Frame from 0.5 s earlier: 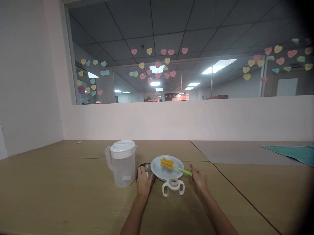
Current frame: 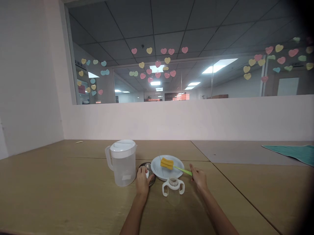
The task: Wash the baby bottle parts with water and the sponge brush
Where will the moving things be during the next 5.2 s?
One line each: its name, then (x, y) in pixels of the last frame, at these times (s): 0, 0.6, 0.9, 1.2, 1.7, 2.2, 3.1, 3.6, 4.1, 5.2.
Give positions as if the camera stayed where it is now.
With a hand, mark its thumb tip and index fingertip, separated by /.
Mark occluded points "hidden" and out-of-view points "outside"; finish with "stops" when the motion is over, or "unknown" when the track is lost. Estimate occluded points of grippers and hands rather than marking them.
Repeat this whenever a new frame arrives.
yellow sponge brush with green handle: (175, 167) (175, 167) (176, 167) (177, 166) (177, 164) (183, 159) hidden (169, 164) (185, 160) (185, 169)
clear baby bottle with white handles: (173, 188) (173, 188) (173, 188) (173, 188) (180, 189) (163, 180) (154, 171) (153, 170) (148, 169) (173, 189)
left hand: (151, 174)/(148, 173) (150, 175)/(151, 169) (150, 173)/(151, 168) (168, 185)/(168, 176) (184, 202)/(179, 180) (168, 183)/(162, 170) (154, 175)/(159, 166) (152, 173)/(157, 164) (147, 174)/(152, 163) (178, 199)/(175, 181)
right hand: (190, 162)/(193, 175) (190, 162)/(193, 175) (190, 162)/(193, 176) (190, 162)/(193, 175) (191, 163)/(193, 174) (191, 162)/(195, 169) (184, 165)/(192, 175) (187, 163)/(195, 173) (201, 164)/(199, 170) (188, 171)/(192, 168)

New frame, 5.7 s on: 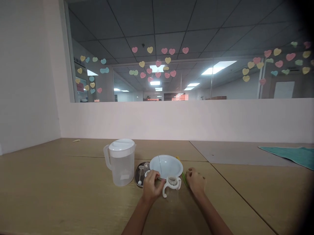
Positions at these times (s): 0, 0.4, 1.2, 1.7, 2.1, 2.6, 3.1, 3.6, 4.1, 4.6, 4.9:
clear bottle straw with white weight: (140, 174) (143, 169) (147, 160) (158, 164) stops
thin wire straw brush: (160, 164) (160, 164) (164, 159) (167, 148) (167, 154) (163, 156) stops
left hand: (163, 179)/(161, 177) (147, 170)/(145, 170) (146, 168)/(147, 160) (160, 172)/(162, 165) (160, 175)/(163, 168) (160, 174)/(162, 166) stops
right hand: (190, 173)/(189, 171) (178, 162)/(175, 162) (163, 162)/(165, 166) (167, 149)/(168, 150) (179, 138)/(176, 146) (170, 145)/(168, 152) (171, 145)/(170, 152) (170, 146)/(169, 153) (170, 146)/(169, 152) (172, 145)/(170, 152) (168, 148)/(167, 155)

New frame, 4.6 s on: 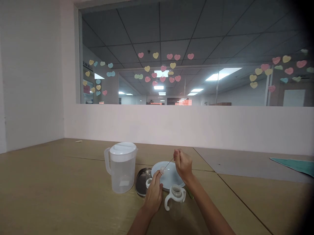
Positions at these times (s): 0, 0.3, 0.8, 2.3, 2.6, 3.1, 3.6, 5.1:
clear bottle straw with white weight: (161, 172) (161, 172) (163, 172) (164, 173) (164, 174) (165, 177) (165, 175) (168, 176)
thin wire straw brush: (168, 164) (166, 165) (164, 167) (168, 171) (167, 172) hidden hidden (171, 175)
left hand: (162, 182)/(163, 172) (162, 183)/(163, 172) (166, 188)/(165, 174) (168, 189)/(167, 173) (168, 190)/(167, 174) (168, 192)/(170, 176) (165, 190)/(169, 174) (167, 189)/(173, 175)
right hand: (176, 152)/(174, 159) (172, 154)/(171, 162) (164, 160)/(163, 167) (171, 167)/(170, 175) (170, 168)/(170, 177) (164, 170)/(167, 180) unknown

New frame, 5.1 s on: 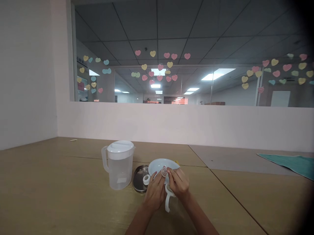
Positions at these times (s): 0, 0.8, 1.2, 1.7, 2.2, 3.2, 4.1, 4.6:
clear bottle straw with white weight: (164, 172) (165, 172) (165, 172) (165, 173) (159, 174) (155, 175) (166, 173) (169, 177)
thin wire straw brush: (167, 171) (168, 172) (168, 172) (169, 173) (180, 165) (164, 174) stops
left hand: (163, 185)/(169, 172) (162, 185)/(169, 171) (163, 186)/(168, 172) (164, 187)/(169, 173) (165, 187)/(166, 174) (165, 185)/(161, 169) (164, 184)/(167, 174) (147, 176)/(150, 173)
right hand: (169, 172)/(166, 171) (170, 173)/(167, 171) (171, 173)/(168, 170) (173, 173)/(170, 170) (187, 168)/(182, 164) (164, 172)/(164, 171) (169, 169)/(166, 168) (172, 175)/(167, 176)

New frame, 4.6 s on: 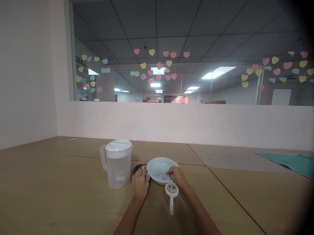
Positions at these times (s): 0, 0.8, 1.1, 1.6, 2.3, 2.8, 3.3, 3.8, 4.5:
white bottle collar with nipple: (147, 175) (147, 178) (147, 177) (146, 175) (146, 173) (170, 165) (172, 165) (169, 164) (169, 185)
clear bottle straw with white weight: (167, 176) (173, 167) (174, 169) (172, 172) (169, 185) (169, 185) (169, 185) (169, 185) hidden
left hand: (145, 175)/(148, 172) (144, 177)/(146, 175) (144, 176)/(146, 174) (144, 172)/(145, 171) (144, 171)/(144, 169) (165, 171)/(167, 168) (165, 158)/(165, 160) (162, 166)/(162, 162) (168, 193)/(164, 173)
right hand: (170, 174)/(166, 175) (174, 163)/(173, 160) (174, 165)/(172, 161) (172, 167)/(170, 161) (173, 178)/(166, 168) (168, 171)/(165, 160) (171, 168)/(168, 159) (166, 167)/(170, 159) (167, 181)/(165, 176)

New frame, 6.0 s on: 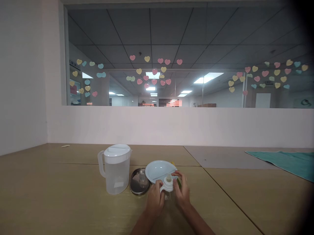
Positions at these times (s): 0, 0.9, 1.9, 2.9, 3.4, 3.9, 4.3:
left hand: (162, 191)/(165, 187) (159, 189)/(162, 187) (160, 190)/(162, 190) (159, 188)/(162, 185) (166, 199)/(165, 185) (167, 199)/(166, 187) (144, 177)/(145, 171)
right hand: (174, 181)/(175, 173) (167, 184)/(169, 177) (166, 185)/(170, 175) (168, 185)/(166, 178) stops

